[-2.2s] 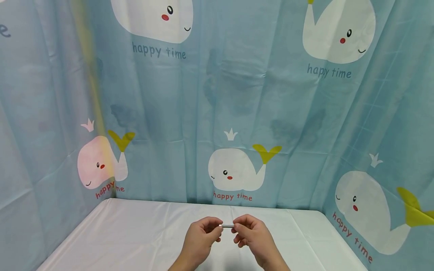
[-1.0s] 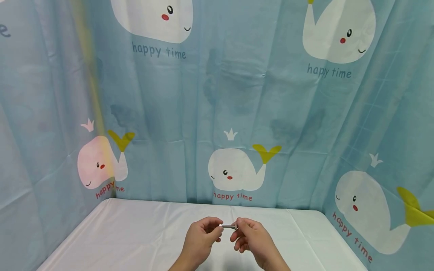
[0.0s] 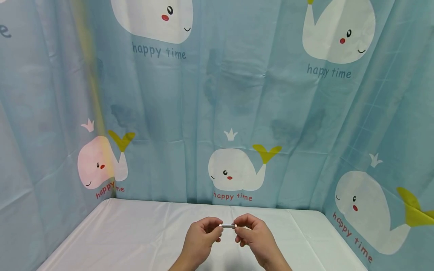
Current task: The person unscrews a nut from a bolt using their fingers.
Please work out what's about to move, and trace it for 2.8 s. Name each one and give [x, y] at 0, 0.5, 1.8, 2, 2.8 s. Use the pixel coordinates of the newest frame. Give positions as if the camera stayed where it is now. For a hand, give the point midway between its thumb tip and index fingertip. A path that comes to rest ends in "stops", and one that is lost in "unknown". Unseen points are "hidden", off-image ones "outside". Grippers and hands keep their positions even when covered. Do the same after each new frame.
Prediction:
silver metal bolt: [227, 226] [226, 226] [222, 230] [219, 238] [216, 256]
small metal nut: [234, 226] [236, 227] [249, 228] [253, 234] [251, 255]
left hand: [219, 228] [219, 228] [214, 233] [210, 240] [206, 259]
right hand: [230, 227] [229, 227] [246, 228] [250, 232] [249, 254]

